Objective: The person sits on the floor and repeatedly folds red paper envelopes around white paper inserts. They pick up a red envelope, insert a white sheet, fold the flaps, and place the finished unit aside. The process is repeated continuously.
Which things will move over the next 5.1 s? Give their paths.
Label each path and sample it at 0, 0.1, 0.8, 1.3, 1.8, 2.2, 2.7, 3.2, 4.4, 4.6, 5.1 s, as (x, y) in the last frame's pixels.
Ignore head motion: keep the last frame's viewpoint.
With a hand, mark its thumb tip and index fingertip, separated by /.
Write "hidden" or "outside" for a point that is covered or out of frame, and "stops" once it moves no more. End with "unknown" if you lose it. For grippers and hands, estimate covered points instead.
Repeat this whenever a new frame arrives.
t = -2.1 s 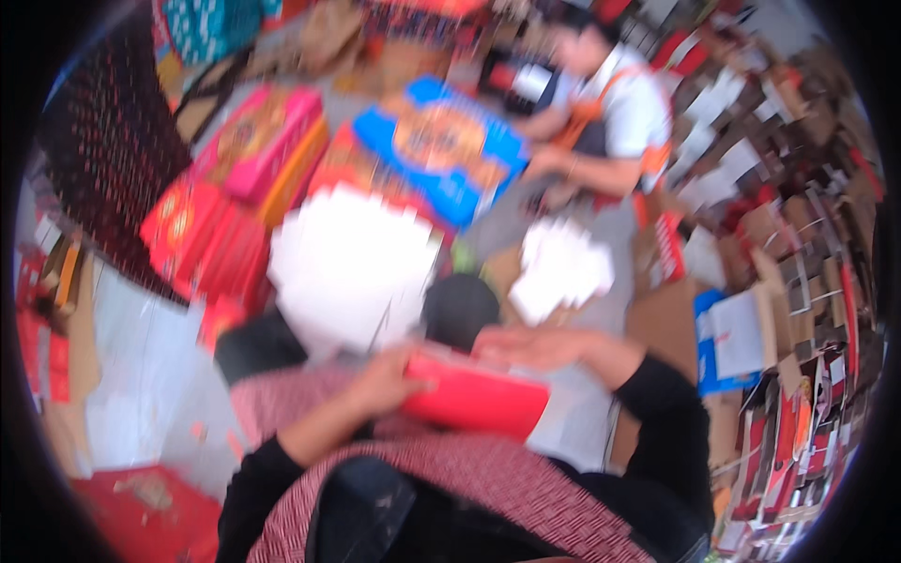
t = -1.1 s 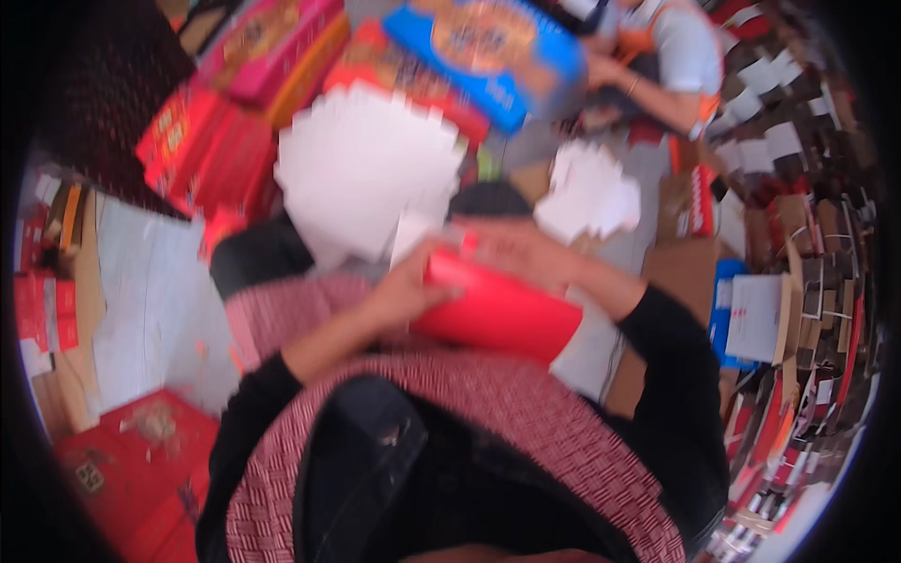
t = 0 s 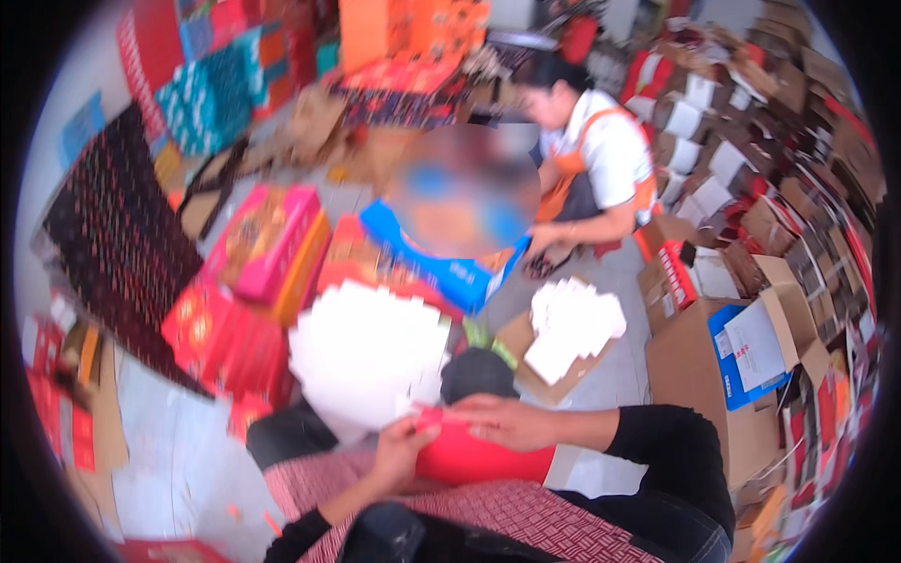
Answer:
red paper box: (481, 453) (486, 451) (503, 436) (483, 412) (475, 407) (474, 420) (462, 440) (515, 344) (468, 353) (479, 342) (477, 349)
left hand: (438, 429)/(441, 423) (436, 426)/(441, 423) (484, 414)/(482, 410) (467, 409)/(461, 409) (457, 405)/(453, 405) (459, 409)/(455, 411) (457, 423)/(455, 421) (501, 376)/(496, 348) (479, 394)/(479, 379) (486, 388)/(485, 371) (488, 387)/(486, 375)
right hand: (476, 432)/(450, 410) (477, 432)/(452, 414) (525, 438)/(499, 412) (511, 413)/(484, 395) (503, 409)/(476, 392) (494, 428)/(467, 405) (509, 451)/(476, 392) (534, 379)/(543, 345) (506, 384)/(513, 360) (510, 378)/(520, 353) (521, 377)/(523, 354)

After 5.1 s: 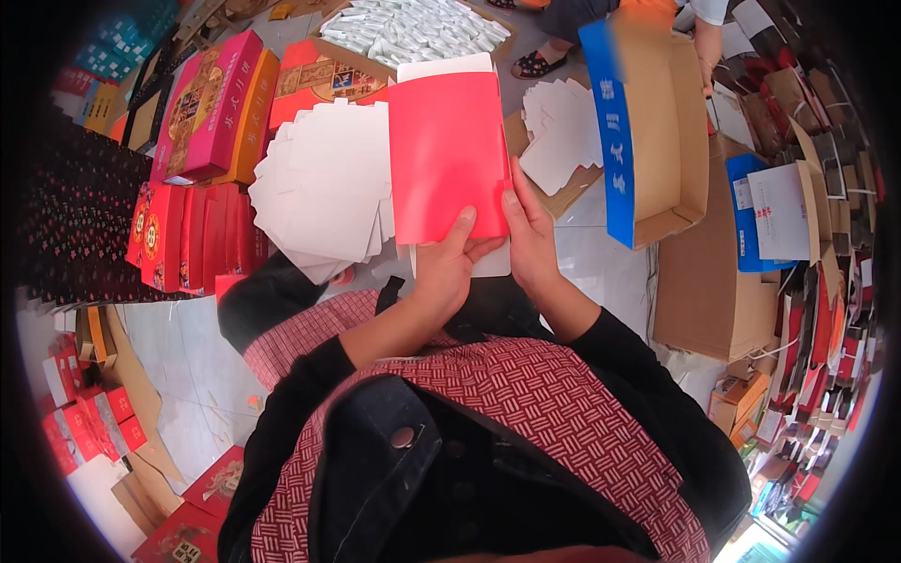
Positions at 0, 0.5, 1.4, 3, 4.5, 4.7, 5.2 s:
red paper box: (449, 158) (438, 157) (437, 159) (461, 230) (480, 231) (482, 233) (483, 245)
left hand: (468, 206)/(466, 189) (469, 215)/(464, 194) (472, 214)/(469, 195) (409, 164)/(411, 138) (437, 168)/(425, 136) (438, 172)/(429, 132) (440, 173)/(447, 162)
right hand: (510, 190)/(511, 160) (500, 189)/(505, 161) (514, 198)/(508, 164) (509, 157)/(499, 138) (480, 152)/(455, 136) (480, 154)/(459, 141) (473, 161)/(458, 155)

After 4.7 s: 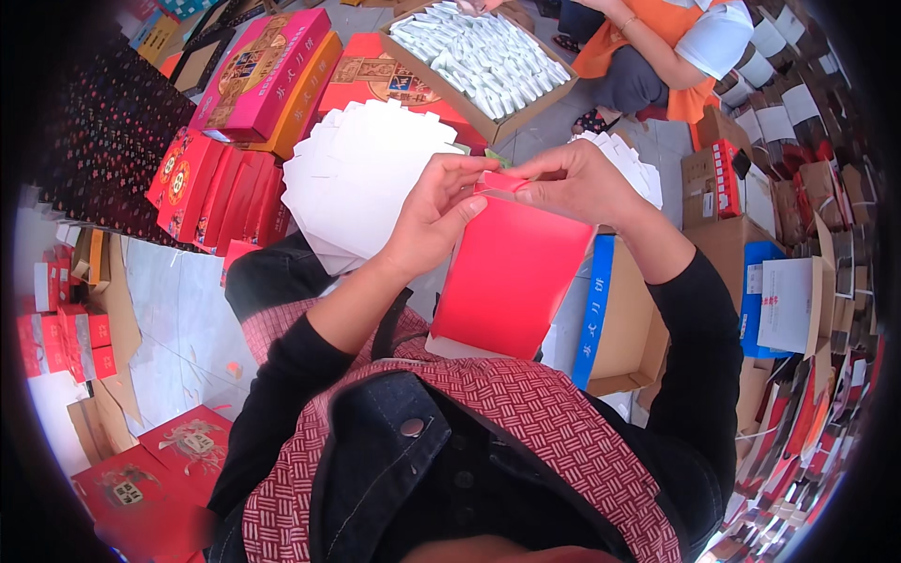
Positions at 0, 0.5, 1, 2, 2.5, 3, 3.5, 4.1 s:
red paper box: (508, 270) (506, 281) (505, 278) (500, 280) (494, 285) (489, 291) (481, 283) (398, 267)
left hand: (482, 202)/(483, 162) (482, 204)/(492, 194) (491, 209)/(489, 196) (501, 230)/(500, 217) (537, 225)/(531, 216) (540, 227)/(528, 220) (482, 215)/(494, 198) (403, 203)/(423, 162)
right hand: (524, 195)/(507, 177) (517, 200)/(503, 191) (569, 203)/(562, 195) (546, 213)/(544, 212) (547, 209)/(544, 209) (554, 226)/(554, 213) (524, 238)/(547, 197) (414, 228)/(421, 158)

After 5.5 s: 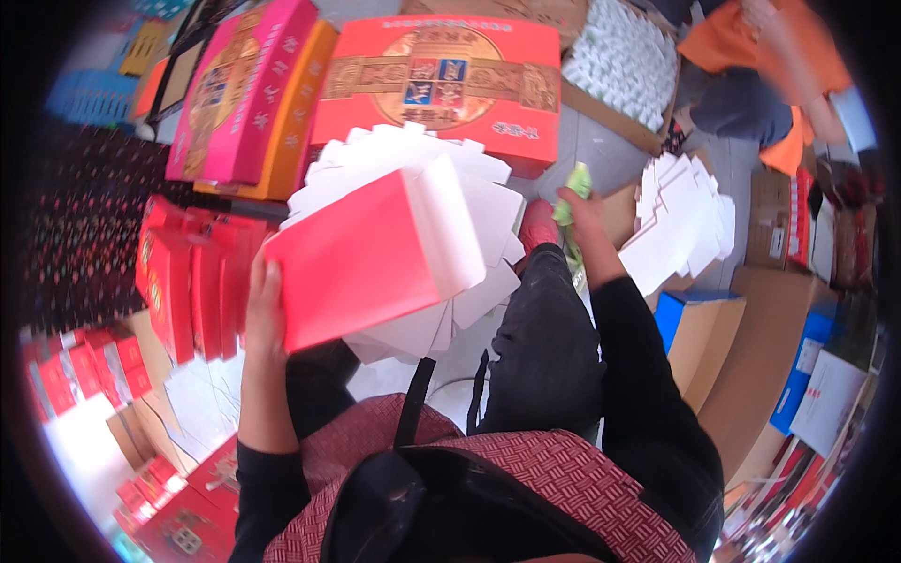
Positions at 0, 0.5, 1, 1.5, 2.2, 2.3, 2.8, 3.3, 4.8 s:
red paper box: (366, 256) (377, 306) (393, 431) (459, 461) (510, 498) (506, 477) (490, 431) (489, 444) (499, 447)
green snack packet: (573, 194) (544, 435) outside outside hidden hidden hidden hidden hidden
left hand: (270, 258)/(276, 236) (277, 317)/(281, 275) (296, 429)/(287, 384) (336, 454)/(327, 410) (428, 489)/(432, 486) (443, 476)/(444, 449) (429, 440)/(417, 398) (435, 440)/(423, 397) (461, 458)/(439, 420)
right hand: (557, 191)/(574, 184) (617, 447)/(474, 391) unknown

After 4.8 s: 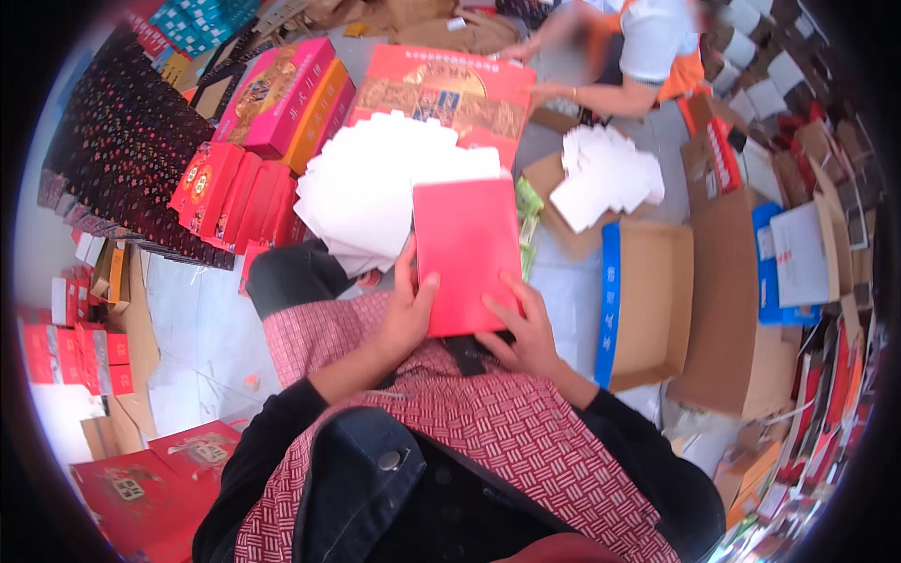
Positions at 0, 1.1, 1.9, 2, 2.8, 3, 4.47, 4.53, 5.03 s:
red paper box: (467, 253) (480, 252) (486, 246) (486, 247) (485, 257) (483, 260) (451, 225) (443, 197) (196, 287)
left hand: (436, 277)/(416, 238) (439, 173)/(457, 173) (438, 170)/(446, 157) (437, 173)/(438, 155) (450, 193)/(450, 177) (451, 194)/(451, 179) (355, 159)/(388, 159) (317, 161)/(355, 152) (187, 310)/(190, 302)
right hand: (485, 337)/(494, 295) (523, 182)/(527, 186) (483, 172)/(464, 156) (488, 174)/(467, 157) (534, 175)/(529, 169) (523, 189)/(522, 184) (458, 194)/(434, 161) (433, 191)/(414, 159) (316, 197)/(313, 179)

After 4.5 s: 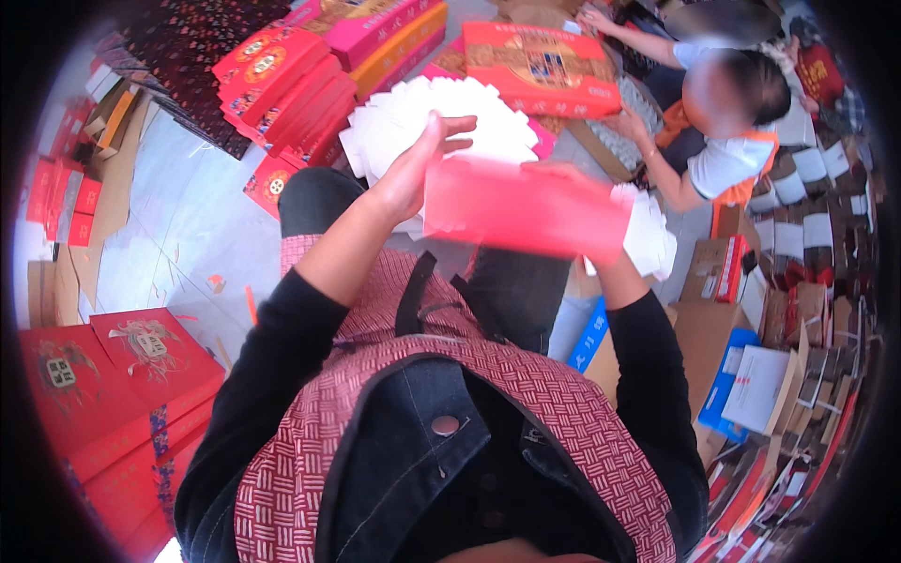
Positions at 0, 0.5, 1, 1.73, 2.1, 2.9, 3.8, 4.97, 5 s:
red paper box: (524, 208) (210, 176) (289, 199) (267, 182) stops
red and white flat box blank: hidden (448, 149) (448, 149) (448, 149) (448, 149) (438, 159) (451, 181) (484, 197) (487, 198)
left hand: (440, 119)/(472, 127) (194, 201)/(198, 191) (268, 192)/(276, 193) (247, 176)/(261, 186) (422, 192)/(427, 164) (392, 208)/(386, 206) (313, 129)/(366, 128) (444, 174)/(453, 168) (452, 178)/(459, 170)
right hand: (532, 208)/(530, 170) (422, 155)/(414, 128) (582, 208)/(580, 200) (509, 279)/(530, 296) (514, 266)/(527, 265) (508, 141)/(514, 135) (562, 180)/(562, 155) (573, 165)/(540, 165) (565, 168)/(540, 165)

